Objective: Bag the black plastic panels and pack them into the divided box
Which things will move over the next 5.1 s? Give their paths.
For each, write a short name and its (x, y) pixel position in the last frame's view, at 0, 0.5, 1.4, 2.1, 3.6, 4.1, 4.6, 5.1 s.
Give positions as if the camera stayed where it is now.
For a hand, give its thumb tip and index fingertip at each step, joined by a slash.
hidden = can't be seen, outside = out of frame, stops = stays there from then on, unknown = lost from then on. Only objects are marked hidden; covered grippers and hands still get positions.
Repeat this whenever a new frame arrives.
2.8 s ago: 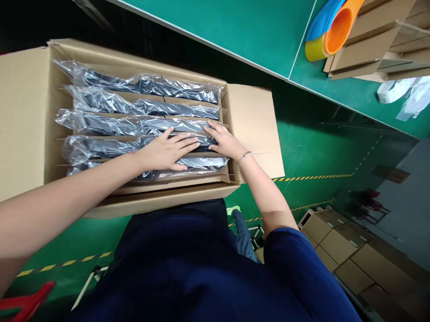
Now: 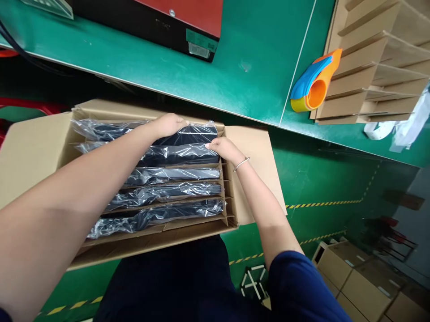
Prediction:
bagged black plastic panel: (155, 194) (155, 194) (155, 194) (139, 204) (157, 195) stops
bagged black plastic panel: (155, 216) (150, 217) (142, 222) (146, 220) (154, 218) stops
left hand: (189, 125)/(185, 131) (178, 187)/(183, 178) (184, 216)/(182, 206) (186, 219)/(183, 209) (197, 141)/(192, 142) (196, 129)/(189, 132) (196, 126)/(188, 131) (192, 142)/(192, 137)
right hand: (206, 147)/(212, 153) (214, 200)/(211, 201) (204, 198)/(207, 200) (207, 183)/(213, 188) (213, 159)/(209, 151) (211, 159)/(210, 157) (209, 154)/(210, 159) (213, 157)/(211, 155)

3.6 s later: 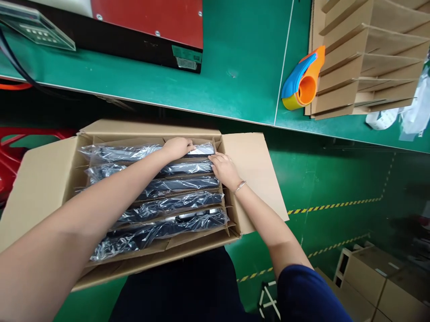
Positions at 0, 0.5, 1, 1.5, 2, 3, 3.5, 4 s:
bagged black plastic panel: (149, 151) (148, 148) (146, 148) (148, 152) (147, 150) (144, 144) (147, 151) (147, 151)
bagged black plastic panel: (156, 170) (156, 170) (152, 169) (152, 169) (152, 169) (151, 165) (148, 165) (145, 166)
bagged black plastic panel: (158, 187) (158, 187) (158, 187) (158, 187) (158, 187) (158, 187) (145, 188) (143, 185)
left hand: (195, 149)/(191, 151) (193, 136)/(187, 141) (193, 134)/(186, 139) (190, 149)/(190, 146) (191, 146)/(189, 148) (188, 133)/(185, 138) (187, 180)/(192, 178) (190, 172)/(186, 178)
right hand: (212, 165)/(208, 157) (210, 164)/(209, 163) (207, 159)/(209, 165) (212, 163)/(210, 160) (209, 164)/(209, 164) (201, 148)/(211, 151) (201, 149)/(212, 151) (208, 154)/(210, 156)

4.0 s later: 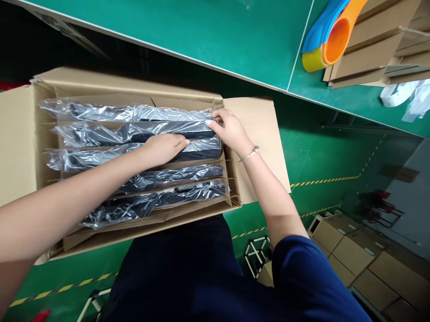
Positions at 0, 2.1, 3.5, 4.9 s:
bagged black plastic panel: (136, 132) (146, 139) stops
bagged black plastic panel: (136, 155) (148, 159) stops
bagged black plastic panel: (144, 180) (140, 184) (153, 181) (153, 181)
right hand: (210, 123)/(212, 126) (204, 161)/(210, 163) (209, 157)/(208, 140) (209, 152)/(210, 134)

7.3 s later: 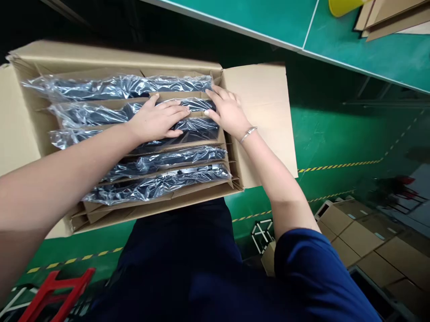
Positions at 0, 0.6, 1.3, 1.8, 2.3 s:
left hand: (185, 129)/(192, 111) (185, 130)/(187, 111) (187, 172)/(199, 156) (188, 170)/(200, 159) (187, 169)/(198, 156)
right hand: (207, 115)/(204, 94) (213, 148)/(202, 128) (210, 145)/(201, 128) (206, 145)/(200, 126) (213, 163)/(204, 143)

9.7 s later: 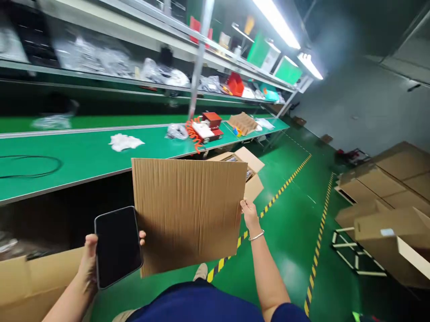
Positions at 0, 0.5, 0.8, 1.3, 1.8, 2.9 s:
black smartphone: (118, 246) (235, 208) (245, 197) (230, 164) (252, 156) (223, 149)
flat cardboard sheet: (188, 213) (245, 211) (245, 194) (219, 155) (170, 136) (145, 139)
left hand: (98, 232)/(133, 220) (237, 200)/(238, 208) (252, 196)/(247, 195) (228, 154)/(224, 154) (192, 136)/(180, 132) (191, 152)/(187, 152)
right hand: (241, 199)/(237, 204) (263, 220)/(260, 214) (260, 210)/(251, 203) (232, 170)/(226, 165) (261, 156)/(247, 157) (221, 149)/(224, 149)

